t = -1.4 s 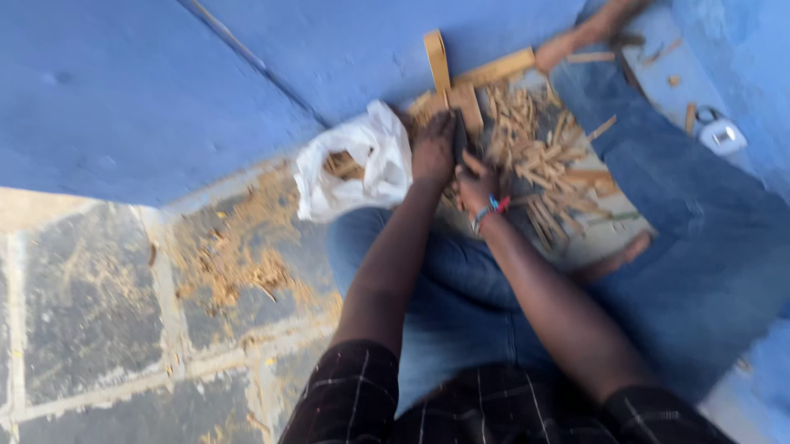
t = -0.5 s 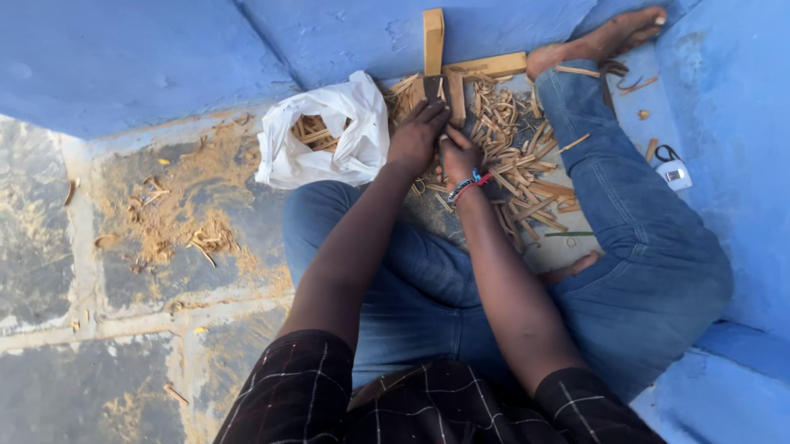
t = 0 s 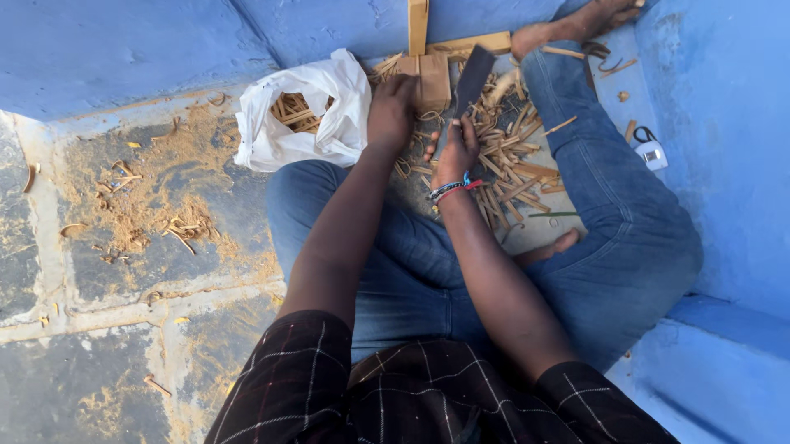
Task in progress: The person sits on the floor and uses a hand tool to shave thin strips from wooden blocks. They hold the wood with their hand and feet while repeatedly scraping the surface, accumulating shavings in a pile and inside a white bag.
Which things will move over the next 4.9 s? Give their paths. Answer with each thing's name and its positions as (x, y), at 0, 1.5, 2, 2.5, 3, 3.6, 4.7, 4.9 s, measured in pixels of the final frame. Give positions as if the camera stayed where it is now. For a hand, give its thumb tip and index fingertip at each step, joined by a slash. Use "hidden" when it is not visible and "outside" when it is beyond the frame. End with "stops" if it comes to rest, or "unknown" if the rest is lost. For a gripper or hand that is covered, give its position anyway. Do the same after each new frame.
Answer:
wide flat metal chisel: (469, 89) (440, 115) (429, 121) (425, 122) (425, 126) (425, 121) (424, 88) (419, 84)
right hand: (454, 124)/(452, 117) (437, 149)/(447, 130) (429, 154)/(438, 133) (423, 155)/(429, 136) (427, 154)/(432, 135) (425, 146)/(431, 130) (425, 125)/(428, 108) (425, 124)/(427, 109)

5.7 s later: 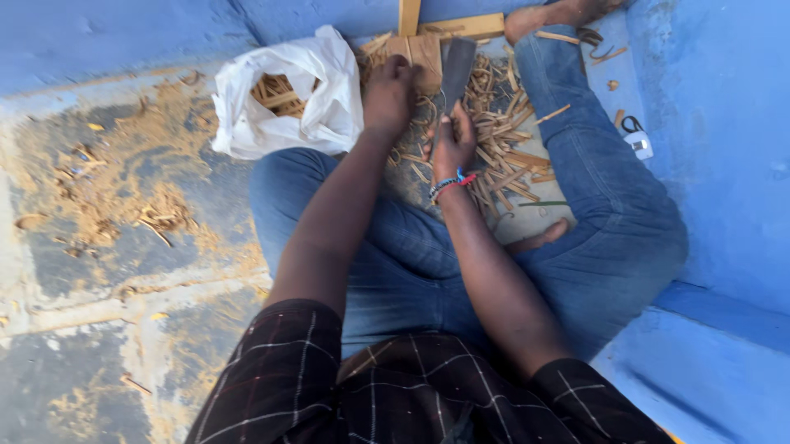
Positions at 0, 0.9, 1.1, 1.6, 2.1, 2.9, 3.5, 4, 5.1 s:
wide flat metal chisel: (454, 76) (444, 104) (438, 98) (445, 92) (444, 87) (560, 147) (551, 130) (529, 107) (545, 166)
thin wooden strip: (409, 51) (410, 96) (406, 87) (367, 84) (328, 81) hidden hidden hidden hidden
thin wooden strip: hidden hidden hidden hidden hidden (466, 167) (481, 157) (472, 119) (443, 183)
left hand: (409, 90)/(415, 73) (416, 112)/(411, 100) (411, 101)/(406, 84) (413, 109)/(419, 100) (338, 80)/(332, 79) (440, 126)/(440, 118) (469, 161)/(475, 152) (466, 118)/(472, 117) (445, 184)/(441, 181)
right hand: (444, 116)/(454, 97) (440, 120)/(450, 108) (435, 131)/(439, 117) (445, 120)/(452, 107) (438, 116)/(445, 103) (566, 122)/(564, 127) (547, 130)/(546, 126) (533, 133)/(536, 116) (540, 172)/(547, 159)

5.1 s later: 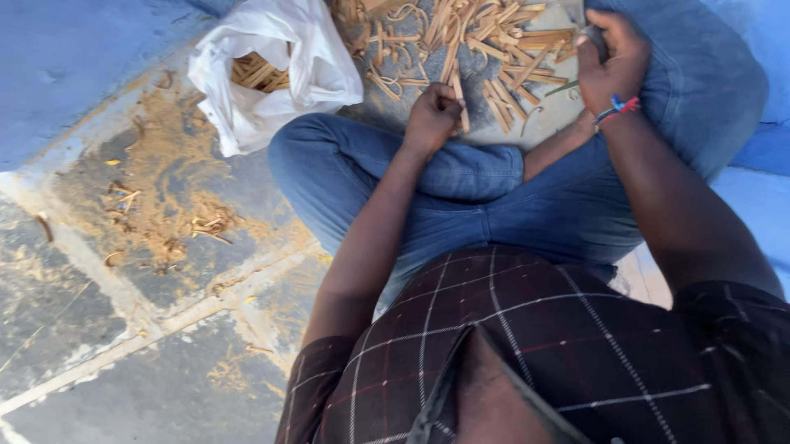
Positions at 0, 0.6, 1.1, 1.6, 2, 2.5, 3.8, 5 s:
wide flat metal chisel: (590, 31) outside hidden hidden hidden outside outside outside
thin wooden strip: (459, 99) (479, 98) (483, 107) (486, 115) hidden hidden hidden hidden
thin wooden strip: hidden hidden hidden hidden (499, 68) (484, 63) outside outside
left hand: (461, 101)/(456, 98) (483, 102)/(466, 99) (517, 105)/(522, 92) (561, 101)/(571, 86) (501, 81)/(501, 60) (473, 52)/(490, 43) outside outside
right hand: (584, 42)/(590, 20) (590, 14)/outside unknown

